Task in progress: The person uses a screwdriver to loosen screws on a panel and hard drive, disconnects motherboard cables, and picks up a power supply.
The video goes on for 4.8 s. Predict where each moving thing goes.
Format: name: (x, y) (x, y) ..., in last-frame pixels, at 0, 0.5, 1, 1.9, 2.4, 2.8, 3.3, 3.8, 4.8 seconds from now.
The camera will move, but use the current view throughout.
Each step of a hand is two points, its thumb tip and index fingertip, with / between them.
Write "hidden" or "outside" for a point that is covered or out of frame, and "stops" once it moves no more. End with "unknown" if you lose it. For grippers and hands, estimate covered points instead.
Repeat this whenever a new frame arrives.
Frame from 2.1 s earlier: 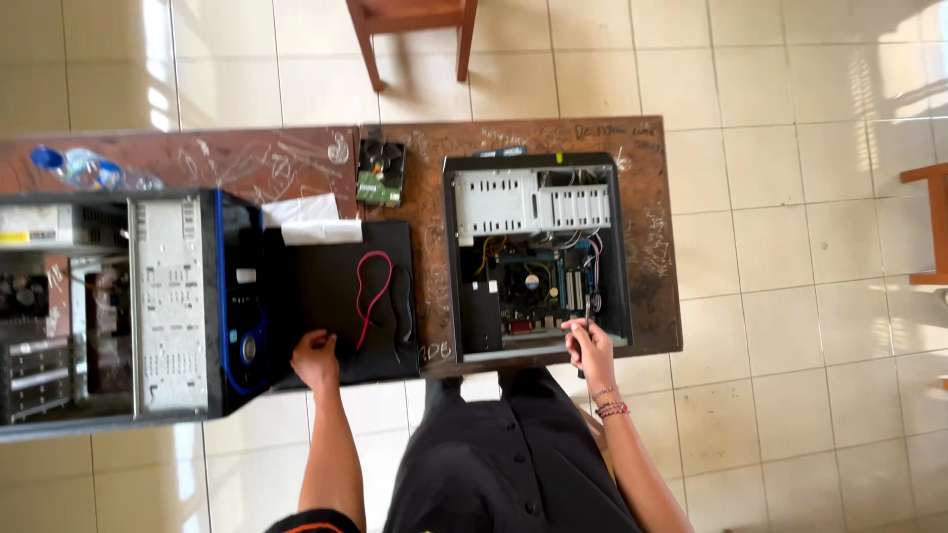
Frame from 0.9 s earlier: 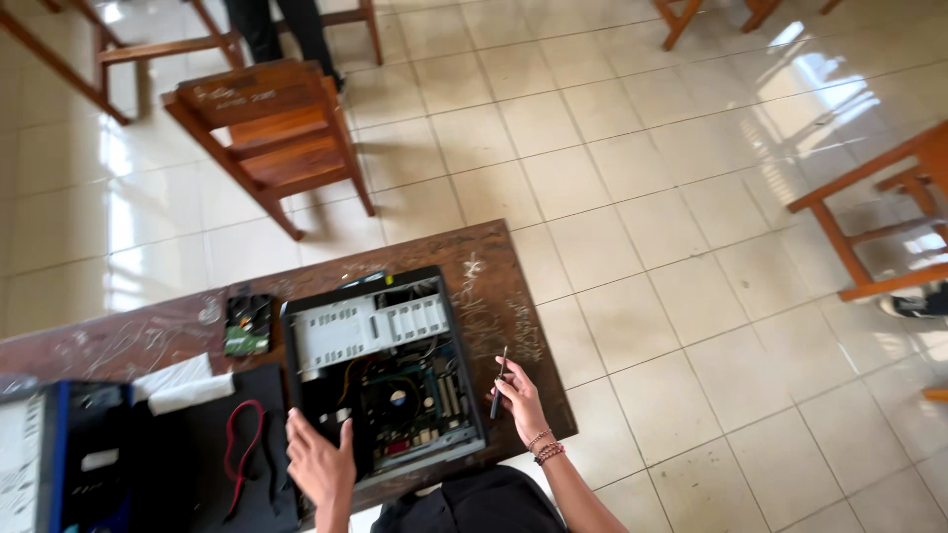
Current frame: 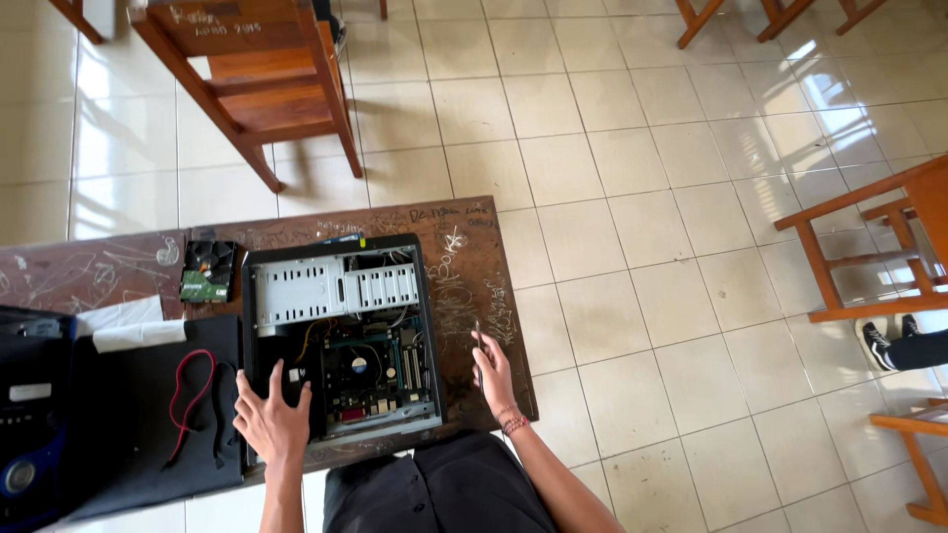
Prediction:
black-handled screwdriver: (478, 352) (444, 352) (442, 352) (344, 454) (304, 495) (274, 502) (267, 508) (264, 503) (264, 494)
left hand: (305, 386)/(277, 362) (296, 432)/(272, 369) (293, 430)/(275, 372) (280, 462)/(275, 460) (236, 466)/(244, 461) (273, 447)/(289, 432) (271, 445)/(294, 427) (268, 439)/(299, 424) (262, 439)/(296, 425)
right hand: (475, 350)/(471, 334) (444, 356)/(435, 341) (441, 355)/(433, 339) (342, 467)/(327, 452) (297, 495)/(299, 475) (268, 496)/(274, 479) (261, 499)/(262, 484) (266, 496)/(259, 477) (253, 492)/(265, 470)

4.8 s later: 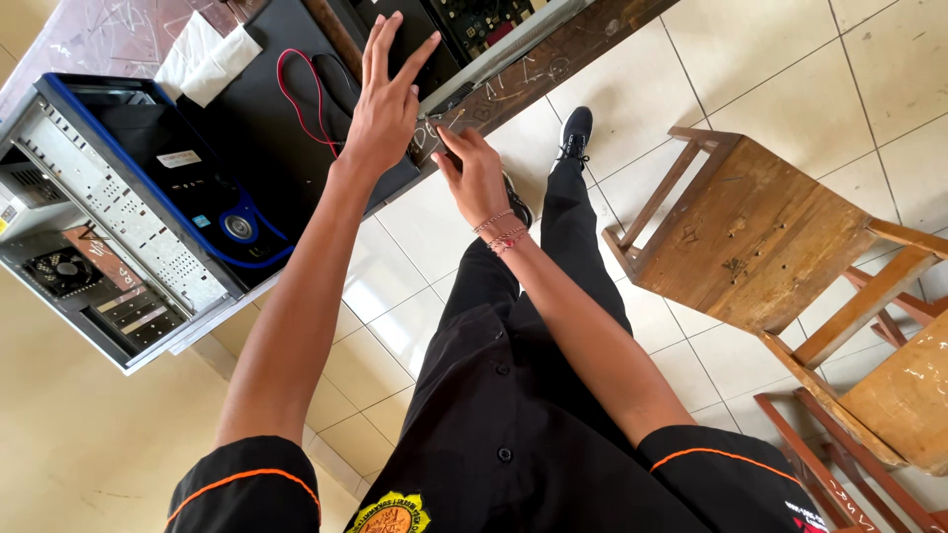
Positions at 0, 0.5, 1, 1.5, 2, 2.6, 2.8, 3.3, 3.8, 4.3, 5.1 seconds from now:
black-handled screwdriver: (446, 150) (453, 147) (450, 152) (443, 149) (447, 173) (465, 153) (452, 156) (445, 164) (450, 160) (462, 152) (492, 152)
left hand: (406, 82)/(437, 38) (408, 86)/(438, 41) (408, 87)/(439, 39) (409, 83)/(440, 36) (403, 82)/(390, 29) (423, 141)/(424, 130) (408, 149)/(412, 136) (387, 137)/(379, 120) (399, 145)/(394, 126) (407, 144)/(408, 132) (435, 124)/(440, 120)
right hand: (433, 151)/(432, 124) (440, 151)/(437, 121) (435, 154)/(440, 138) (434, 150)/(436, 136) (439, 153)/(429, 154) (440, 119)/(441, 129) (433, 118)/(427, 131) (434, 127)/(424, 135) (431, 129)/(428, 133) (435, 124)/(436, 126) (488, 170)/(471, 151)

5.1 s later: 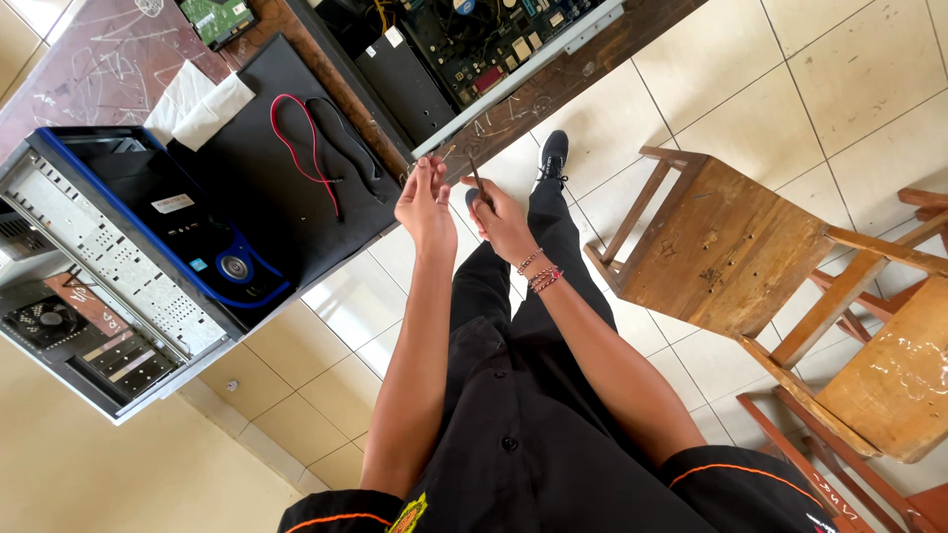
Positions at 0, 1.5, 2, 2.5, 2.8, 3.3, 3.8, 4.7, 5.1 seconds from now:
black-handled screwdriver: (480, 187) (490, 155) (489, 136) (515, 109) (518, 91) (504, 89) (513, 89) (572, 118) (567, 98)
left hand: (424, 163)/(429, 158) (422, 157)/(427, 155) (435, 164)/(439, 158) (427, 157)/(422, 164) (419, 164)/(416, 163) (421, 160)/(418, 160) (416, 169)/(414, 167) (347, 258)/(349, 256) (313, 227)/(302, 227)
right hand: (477, 204)/(460, 187) (491, 172)/(469, 161) (494, 154)/(471, 149) (520, 126)/(493, 128) (525, 110)/(498, 114) (514, 108)/(488, 114) (524, 105)/(497, 111) (569, 129)/(549, 137) (554, 98)/(535, 104)

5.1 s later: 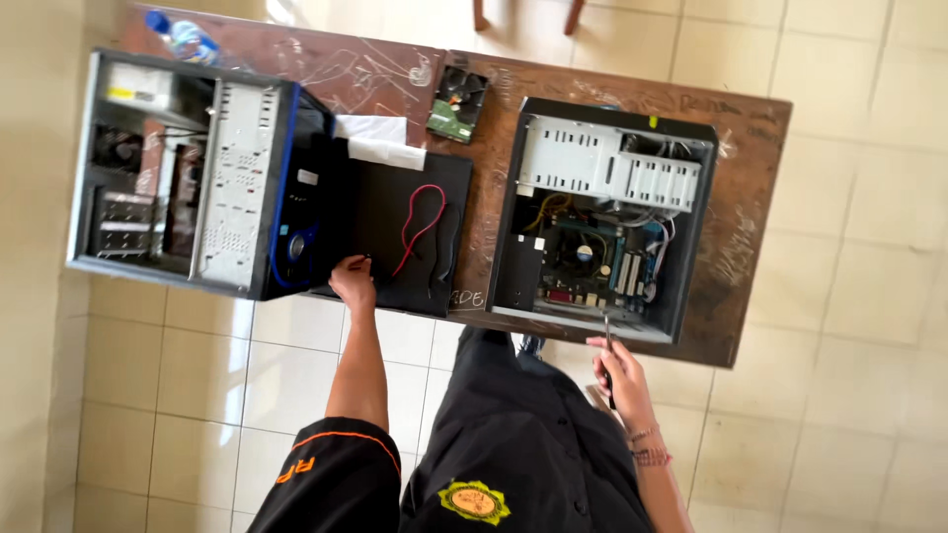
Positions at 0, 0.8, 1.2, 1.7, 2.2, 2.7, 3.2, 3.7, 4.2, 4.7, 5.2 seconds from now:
black-handled screwdriver: (609, 360) (550, 245) (578, 240) (568, 271) (513, 281) (529, 277) (524, 269) stops
left hand: (368, 259)/(363, 253) (495, 261)/(476, 215) (528, 291)/(520, 229) (570, 299)/(569, 254) (526, 284)/(522, 262) (533, 280)/(517, 244) (537, 280)/(506, 233) stops
right hand: (602, 353)/(588, 343) (516, 245)/(541, 252) (569, 245)/(569, 253) (553, 272)/(556, 266) (529, 225)/(527, 227) (533, 225)/(529, 215) (531, 229)/(523, 231) (533, 229)/(515, 227) (535, 181)/(545, 161) (545, 194)/(554, 188) (555, 201)/(565, 196)

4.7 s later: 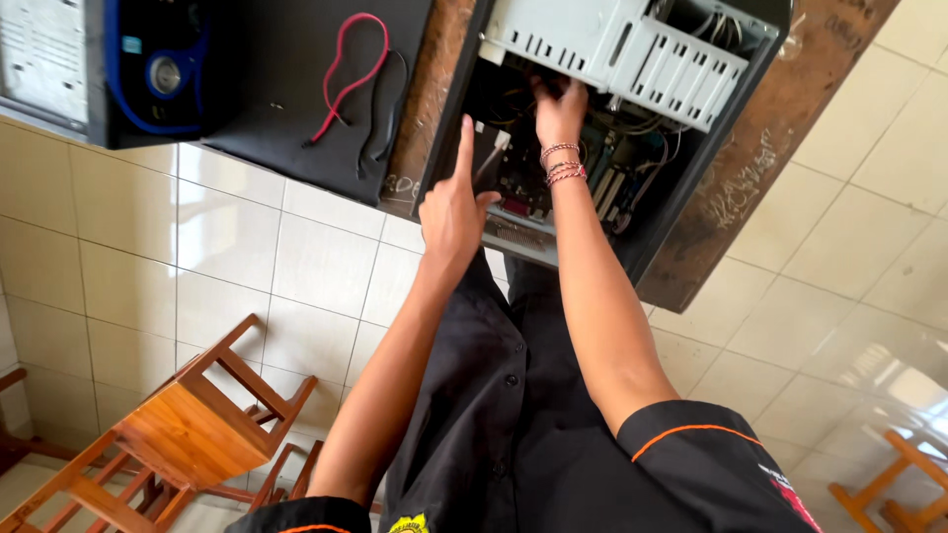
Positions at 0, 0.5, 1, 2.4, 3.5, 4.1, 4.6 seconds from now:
black-handled screwdriver: (478, 173) (484, 178) (484, 176) (422, 240) (413, 220) (419, 234) (414, 234)
black power supply with cables: (478, 160) (478, 160) (478, 160) (468, 181) (465, 175) (470, 174) (473, 180)
left hand: (489, 197)/(464, 121) (492, 198)/(469, 123) (502, 192)/(469, 120) (441, 214)/(443, 223) (434, 197)/(442, 243) (441, 200)/(432, 230) (442, 203)/(439, 214)
right hand: (534, 78)/(549, 71) (540, 96)/(558, 88) (554, 88)/(551, 98) (461, 139)/(469, 116) (453, 151)/(452, 97) (458, 142)/(457, 101) (456, 145)/(472, 106)

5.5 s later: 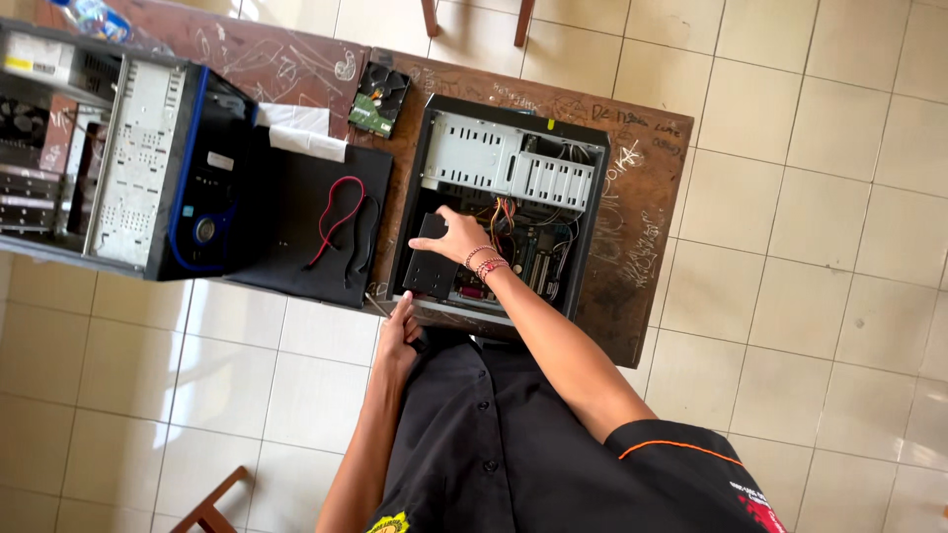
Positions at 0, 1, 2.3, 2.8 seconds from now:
black-handled screwdriver: (394, 323) hidden hidden (261, 362)
black power supply with cables: (434, 256) (446, 265) (402, 254) (332, 284)
left hand: (410, 293)/(402, 315) (401, 305)/(418, 316) (422, 301)/(366, 279) (312, 332)/(268, 317)
right hand: (411, 247)/(433, 223) (440, 239)/(446, 221) (541, 157)/(515, 149) (557, 196)/(522, 186)

